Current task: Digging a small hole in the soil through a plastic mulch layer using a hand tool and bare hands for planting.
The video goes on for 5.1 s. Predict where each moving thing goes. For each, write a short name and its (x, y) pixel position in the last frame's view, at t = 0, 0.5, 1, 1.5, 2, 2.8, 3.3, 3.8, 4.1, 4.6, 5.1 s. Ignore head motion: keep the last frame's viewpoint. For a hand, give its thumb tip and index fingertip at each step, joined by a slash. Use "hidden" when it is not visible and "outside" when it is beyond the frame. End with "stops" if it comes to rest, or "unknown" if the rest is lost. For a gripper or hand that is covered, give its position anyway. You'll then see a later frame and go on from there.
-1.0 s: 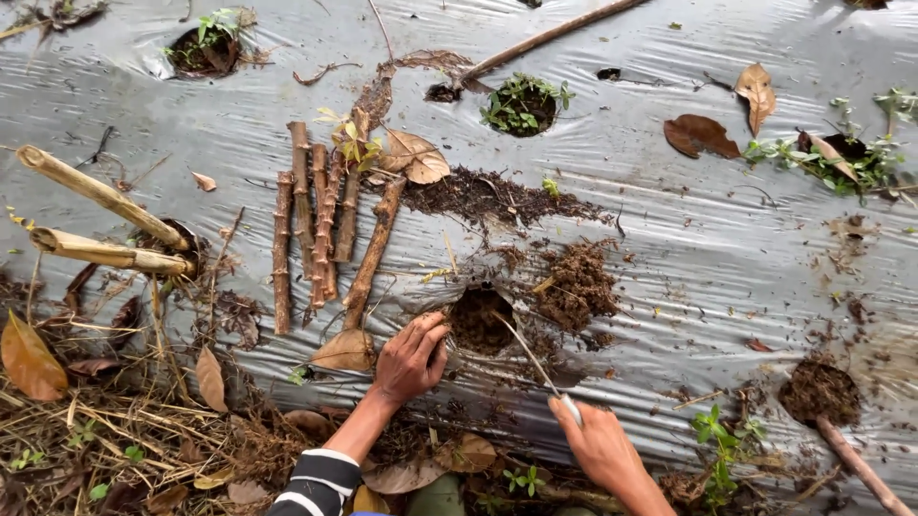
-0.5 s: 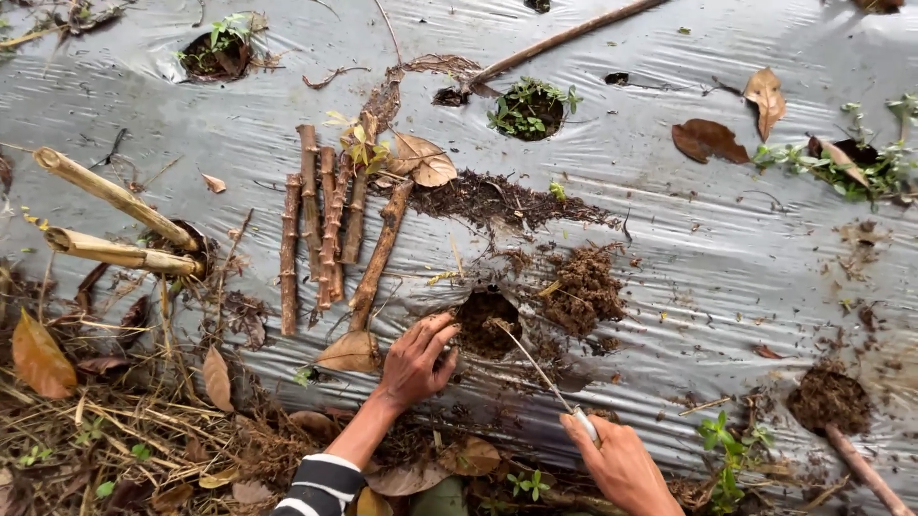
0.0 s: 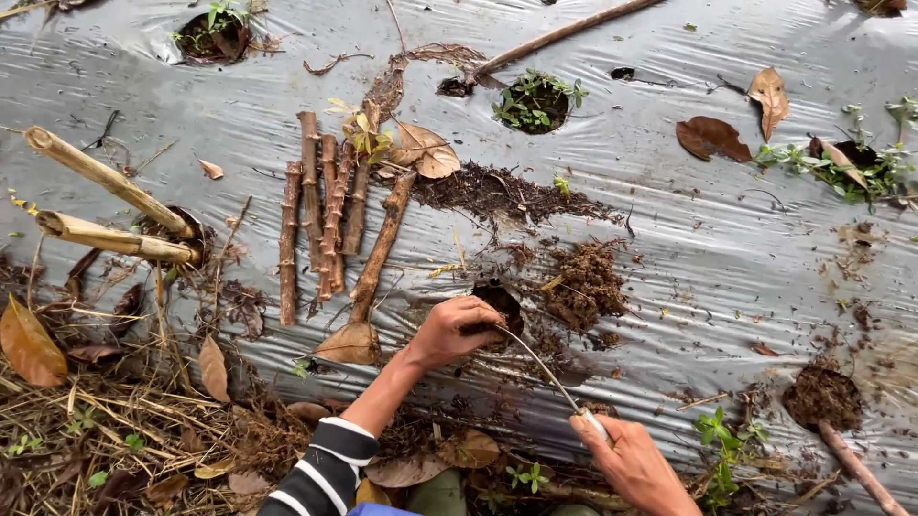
curved metal sickle: (561, 388) (567, 388) (581, 388) (551, 357) (548, 368) (566, 382) (613, 353) (629, 359) (632, 358) (643, 355) (648, 359)
left hand: (498, 338)/(502, 323) (499, 341)/(512, 328) (487, 328)/(498, 319) (484, 346)/(484, 338) (474, 347)/(467, 329) (504, 343)/(496, 306) (513, 330)/(513, 301) (511, 330)/(503, 316) (515, 330)/(509, 313) (513, 338)/(503, 321) (508, 339)/(491, 330)
right hand: (574, 422)/(602, 453) (583, 423)/(593, 457) (601, 430)/(611, 463) (563, 384)/(574, 418) (559, 390)/(579, 424) (581, 417)/(594, 457) (622, 393)/(628, 431) (637, 402)/(642, 441) (637, 400)/(644, 438) (651, 399)/(651, 434) (655, 404)/(663, 445)

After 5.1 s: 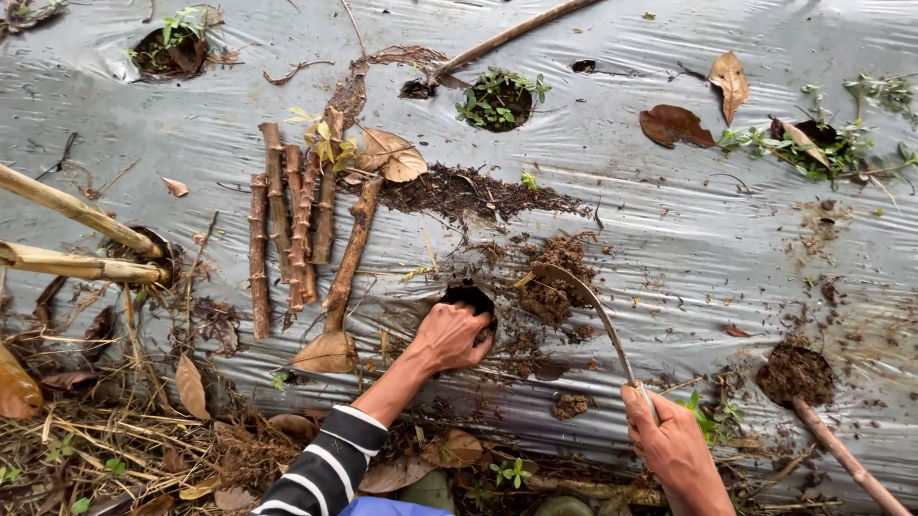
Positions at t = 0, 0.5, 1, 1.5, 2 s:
curved metal sickle: (620, 350) (625, 352) (670, 337) (712, 331) (688, 321)
left hand: (486, 338)/(469, 330) (493, 346)/(470, 337) (537, 306)/(517, 301) (619, 316)/(620, 258) (612, 289)/(611, 247)
right hand: (627, 395)/(637, 434) (631, 396)/(624, 420) (663, 387)/(654, 416) (698, 377)/(679, 403) (679, 360)/(670, 388)

